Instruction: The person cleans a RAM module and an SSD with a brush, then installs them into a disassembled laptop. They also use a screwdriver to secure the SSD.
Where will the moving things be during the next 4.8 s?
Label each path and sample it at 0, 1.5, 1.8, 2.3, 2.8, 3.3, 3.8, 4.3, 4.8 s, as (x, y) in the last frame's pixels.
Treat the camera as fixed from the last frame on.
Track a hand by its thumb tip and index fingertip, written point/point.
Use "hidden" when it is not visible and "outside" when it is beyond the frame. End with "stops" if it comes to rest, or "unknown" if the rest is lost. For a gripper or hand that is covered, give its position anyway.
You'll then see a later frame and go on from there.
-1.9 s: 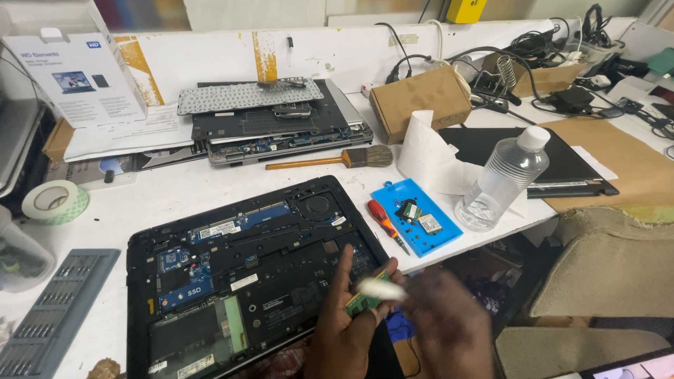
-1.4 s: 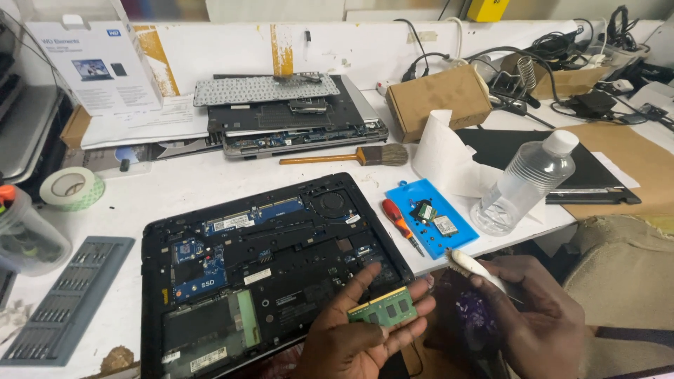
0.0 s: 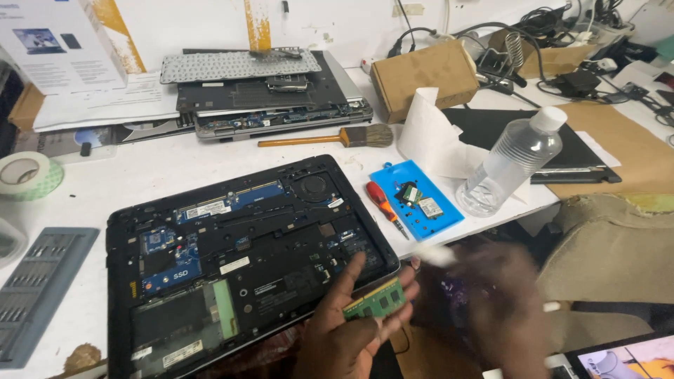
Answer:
small white-handled brush: (448, 258) (448, 315) (447, 337) (442, 293) (430, 318) (385, 335) (372, 301) (256, 195) (234, 164)
green RAM module: (375, 302) (378, 313) (376, 306) (376, 312) (379, 315) (364, 312) (272, 315) (210, 253) (188, 196)
left hand: (384, 321)/(369, 258) (347, 269)/(371, 256) (336, 266)/(368, 252) (332, 272)/(364, 256) (333, 270)/(365, 257) (320, 272)/(346, 262) (254, 318)/(267, 283) (155, 283)/(157, 248) (168, 213)/(164, 196)
right hand: (458, 276)/(453, 269) (431, 326)/(429, 293) (441, 340)/(440, 321) (441, 315)/(449, 313) (424, 326)/(434, 320) (407, 325)/(416, 317) (331, 335)/(322, 326) (228, 240)/(223, 242) (226, 203)/(214, 188)

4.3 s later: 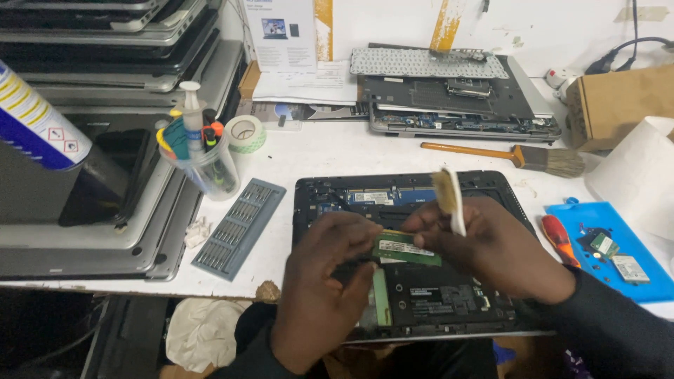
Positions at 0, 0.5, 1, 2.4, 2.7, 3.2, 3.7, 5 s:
small white-handled brush: (453, 203) (423, 165) (439, 130) (402, 210) (402, 212) (400, 214) (401, 185) (396, 173)
green RAM module: (406, 248) (378, 194) (384, 175) (377, 204) (375, 204) stops
left hand: (367, 262)/(380, 233) (364, 198)/(369, 183) (379, 184)/(374, 173) (359, 202)/(345, 198) (356, 200)/(343, 201) (356, 196)/(344, 198) (354, 190)/(348, 188) (347, 185)/(353, 186)
right hand: (415, 239)/(406, 239) (407, 201)/(397, 183) (393, 168)/(391, 149) (414, 216)/(390, 201) (413, 217)/(389, 200) (419, 219)/(389, 198) (396, 195)/(391, 182) (397, 185)/(397, 175)

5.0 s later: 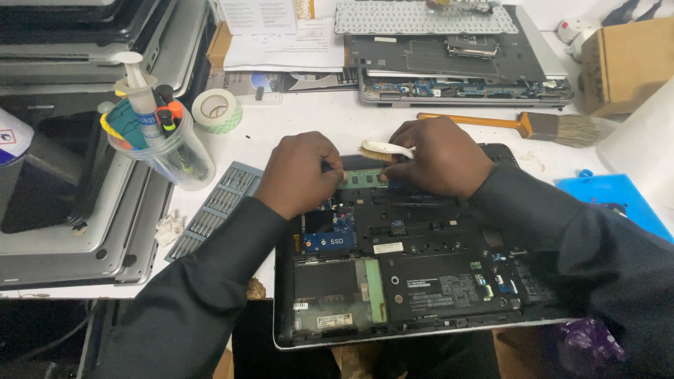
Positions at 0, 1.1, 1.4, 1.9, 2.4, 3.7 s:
small white-handled brush: (388, 151) (457, 230) (491, 287) (521, 308) (557, 365) (523, 155)
black laptop with bottom cover removed: (411, 242) (413, 233) (413, 234) (410, 231) (393, 235) (401, 238)
left hand: (333, 168)/(339, 168) (317, 331)/(315, 299) (275, 313)/(277, 293) (336, 353)/(332, 329) (325, 340)/(317, 297) (403, 215)/(393, 142)
right hand: (389, 164)/(389, 153) (455, 241)/(435, 206) (514, 297)/(486, 271) (550, 310)/(515, 286) (551, 355)/(524, 318) (535, 174)/(508, 156)

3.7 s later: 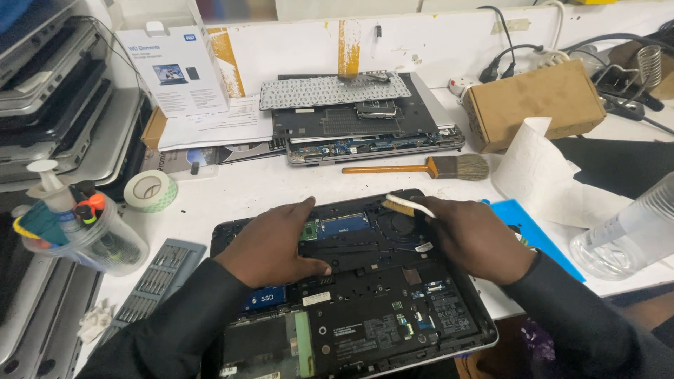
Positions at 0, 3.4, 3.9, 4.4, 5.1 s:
black laptop with bottom cover removed: (348, 286) (339, 292) (339, 293) (343, 298) (340, 302)
left hand: (326, 269)/(312, 203) outside outside outside outside/(176, 365)

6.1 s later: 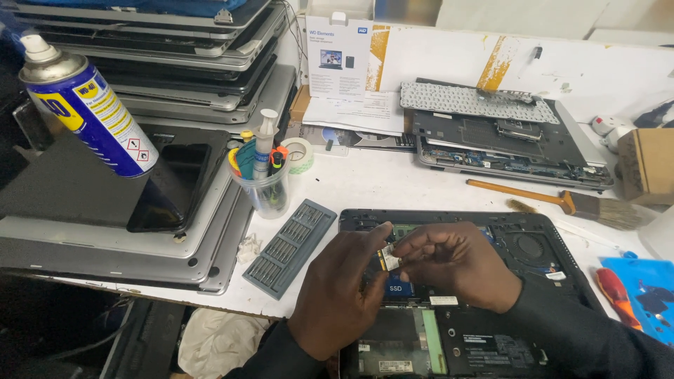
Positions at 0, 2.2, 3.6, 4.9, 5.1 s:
small white-handled brush: (539, 215) hidden outside (448, 240) (447, 244)
small SSD card with white label: (389, 258) (249, 377) outside (304, 361) (363, 281)
left hand: (386, 275)/(387, 226) outside/(259, 338) outside outside/(303, 335) (374, 304)/(365, 268)

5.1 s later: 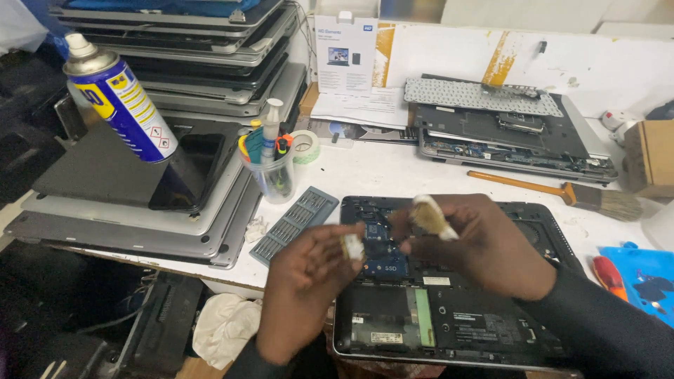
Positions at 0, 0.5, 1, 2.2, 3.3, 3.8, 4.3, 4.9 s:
small white-handled brush: (433, 218) (378, 214) (368, 222) (369, 227) (376, 221) (372, 223) (375, 216) (379, 217)
small SSD card with white label: (353, 247) (359, 207) hidden (367, 220) (373, 234) stops
left hand: (361, 267)/(354, 236) (359, 224)/(350, 192) (345, 237)/(338, 198) (363, 240)/(358, 214) (370, 233)/(367, 221) (370, 230)/(363, 227) (366, 229)/(361, 228) (360, 233)/(359, 206)
right hand: (399, 249)/(392, 232) (378, 218)/(363, 207) (376, 236)/(370, 226) (373, 234)/(371, 229) (384, 227)/(378, 216) (378, 227)/(370, 222) (379, 231)/(378, 220) (380, 230)/(379, 215)

